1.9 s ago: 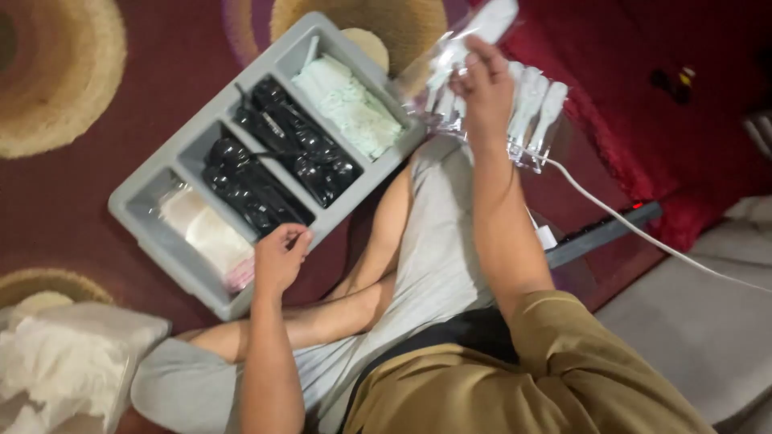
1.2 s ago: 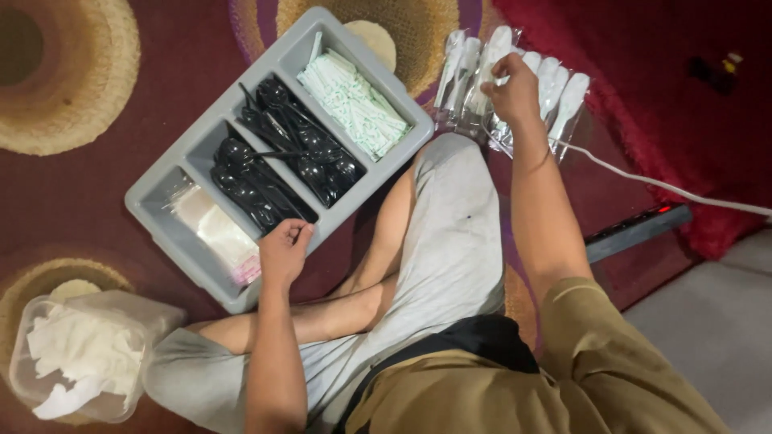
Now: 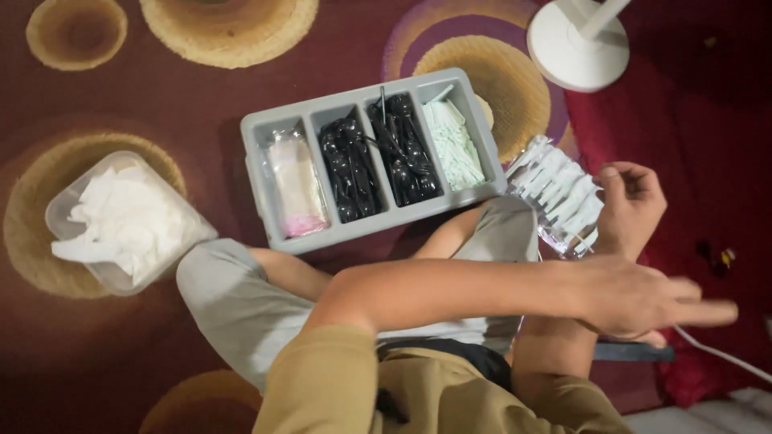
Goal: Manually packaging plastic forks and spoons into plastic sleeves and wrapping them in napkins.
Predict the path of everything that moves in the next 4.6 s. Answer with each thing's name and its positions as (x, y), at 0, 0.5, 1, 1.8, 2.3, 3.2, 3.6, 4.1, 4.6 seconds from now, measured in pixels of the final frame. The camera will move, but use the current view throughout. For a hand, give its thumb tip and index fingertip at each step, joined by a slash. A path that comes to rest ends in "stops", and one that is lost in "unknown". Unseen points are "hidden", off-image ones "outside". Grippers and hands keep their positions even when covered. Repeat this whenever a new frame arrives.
right hand: (611, 168)/(613, 169) (539, 82)/(545, 75) (433, 256)/(424, 244) (385, 260)/(378, 239) (412, 196)/(411, 194) (403, 212)/(400, 206) stops

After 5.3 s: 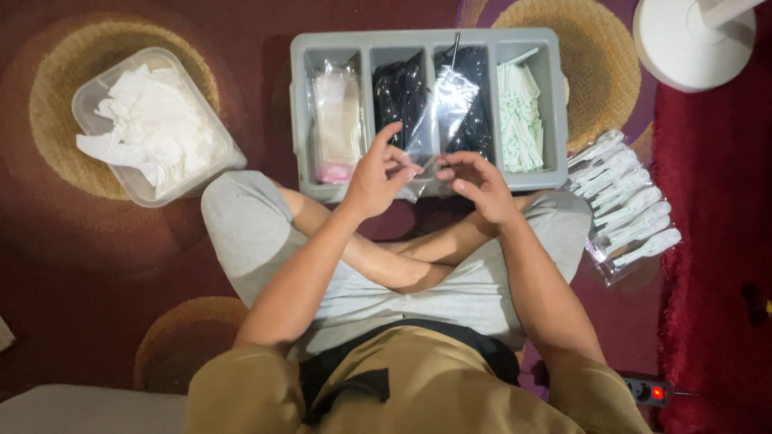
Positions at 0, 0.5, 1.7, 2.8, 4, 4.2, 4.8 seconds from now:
clear plastic sleeve: (439, 123) (452, 146) (335, 123) stops
white paper napkin: (110, 149) (110, 149) (95, 143) (271, 106) (415, 162) (409, 165) (416, 192)
left hand: (409, 173)/(399, 128) (419, 184)/(422, 165) (142, 127)/(133, 116) (242, 110)/(235, 87) (402, 149)/(383, 118) (399, 145)/(399, 138) (397, 149)/(404, 142)
right hand: (450, 185)/(446, 161) (442, 190)/(438, 162) (447, 183)/(446, 172) (444, 168)/(445, 153) (434, 167)/(430, 164) (428, 179)/(430, 163) (425, 181)/(425, 176)

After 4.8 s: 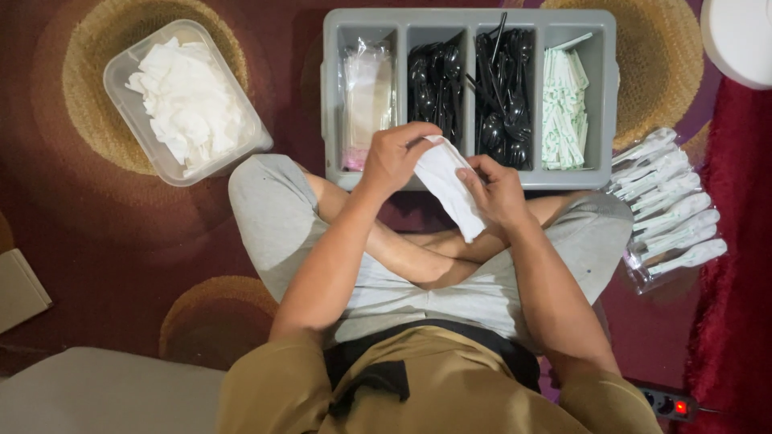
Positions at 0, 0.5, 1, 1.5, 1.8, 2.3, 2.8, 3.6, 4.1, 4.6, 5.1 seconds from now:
white paper napkin: (450, 184) (449, 173) (501, 159) (509, 152) (500, 153) (499, 147) (498, 148) (496, 151) (494, 154) (473, 153) (478, 152)
black plastic fork: hidden hidden hidden hidden (438, 145) (482, 160) (484, 165) (480, 172) (482, 169) (465, 162) (468, 159)
left hand: (435, 138)/(443, 131) (469, 140)/(470, 137) (461, 108)/(451, 109) (447, 109)/(444, 116) (454, 157)/(447, 144) (468, 190)/(473, 176) (480, 188)/(460, 152) (474, 187)/(467, 177) (474, 183)/(466, 163) (464, 167)/(451, 141) (466, 167)/(452, 140)
right hand: (461, 173)/(460, 167) (454, 200)/(457, 178) (511, 151)/(506, 138) (504, 152)/(524, 120) (502, 150)/(516, 120) (528, 138)/(515, 121) (492, 152)/(520, 118) (501, 149)/(527, 118) (509, 149)/(522, 125) (490, 171)/(485, 164) (499, 167)/(492, 132)

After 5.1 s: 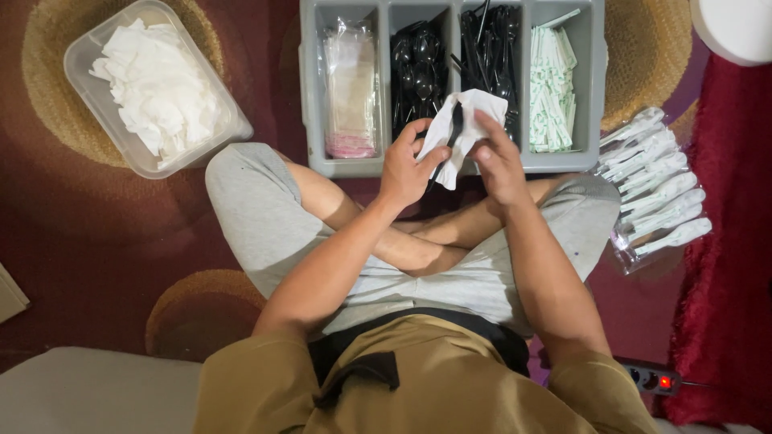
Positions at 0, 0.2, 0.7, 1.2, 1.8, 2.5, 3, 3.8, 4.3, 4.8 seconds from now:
white paper napkin: (461, 134) (462, 135) (459, 140) (442, 160) (446, 159) (442, 167) (438, 156) (436, 158) (434, 160) (456, 129)
black plastic fork: (451, 141) (452, 144) (452, 149) (443, 167) (446, 167) (445, 173) (440, 162) (440, 163) (439, 165) (456, 139)
left hand: (449, 149)/(435, 121) (451, 150)/(437, 123) (451, 151)/(435, 131) (425, 126)/(426, 119) (432, 134)/(428, 129) (437, 142)/(436, 112) (425, 136)/(413, 108) (423, 127)/(423, 118) (428, 128)/(431, 115) (437, 141)/(436, 132)
right hand: (483, 148)/(475, 112) (468, 157)/(455, 120) (452, 162)/(447, 126) (431, 174)/(424, 154) (433, 175)/(427, 157) (431, 183)/(430, 175) (439, 168)/(455, 117) (437, 166)/(463, 110) (431, 172)/(429, 144) (466, 152)/(468, 107)

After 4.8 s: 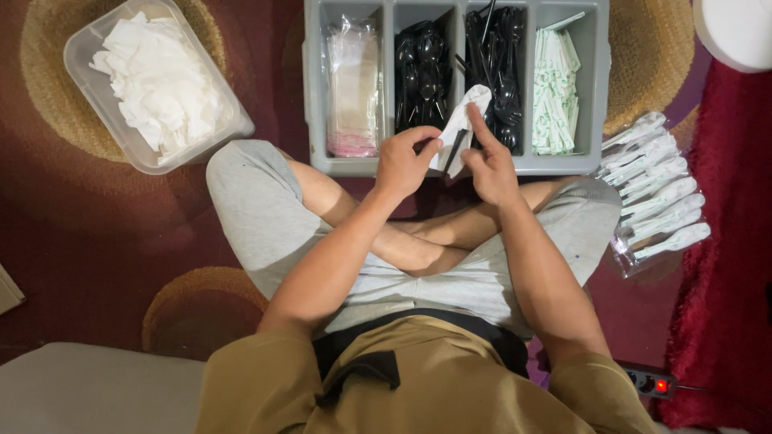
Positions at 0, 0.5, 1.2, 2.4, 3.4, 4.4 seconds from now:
white paper napkin: (460, 129) (463, 129) (477, 121) (482, 114) (704, 131) (694, 130)
black plastic fork: (460, 139) (460, 137) (475, 129) (478, 122) (695, 133) (687, 132)
left hand: (441, 141)/(440, 132) (451, 158)/(448, 154) (459, 160)/(454, 159) (446, 148)/(451, 152) (549, 123)/(534, 127) (553, 102)/(541, 110)
right hand: (469, 152)/(472, 107) (458, 150)/(470, 111) (466, 139)/(489, 106) (456, 143)/(497, 95) (673, 124)/(736, 125) (665, 130)/(712, 128)

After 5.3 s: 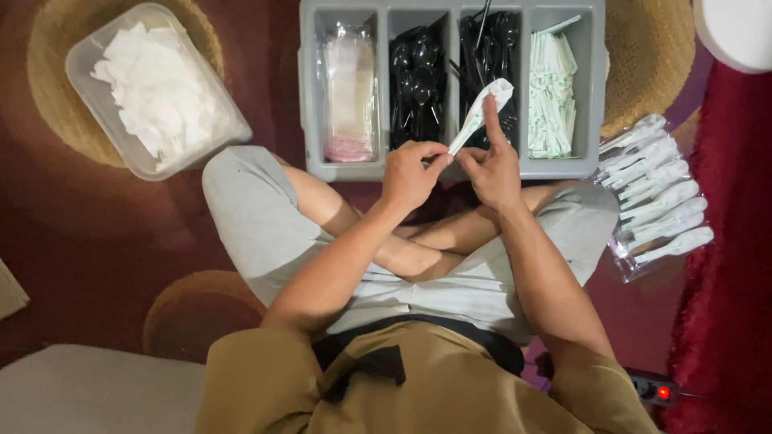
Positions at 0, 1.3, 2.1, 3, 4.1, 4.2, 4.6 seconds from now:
clear plastic sleeve: (349, 93) (349, 86) (426, 123) (412, 109) stops
white paper napkin: (479, 115) (495, 117) (482, 124) (468, 132) (436, 158) stops
black plastic fork: (475, 121) (491, 123) (479, 130) (465, 138) (436, 163) stops
green-and-white wrapped toothpick: (466, 131) (486, 131) (471, 141) (459, 152) (435, 174) (438, 172) (441, 172)
left hand: (449, 153)/(447, 148) (343, 105)/(352, 105) (438, 143)/(421, 99) (414, 115)/(412, 113) (426, 123)/(420, 113) (428, 126)/(423, 117) (427, 131)/(424, 122)
right hand: (459, 152)/(495, 98) (479, 138)/(512, 97) (466, 151)/(498, 102) (462, 159)/(479, 112) (440, 186)/(434, 143) (439, 184)/(435, 141) (443, 180)/(440, 138)

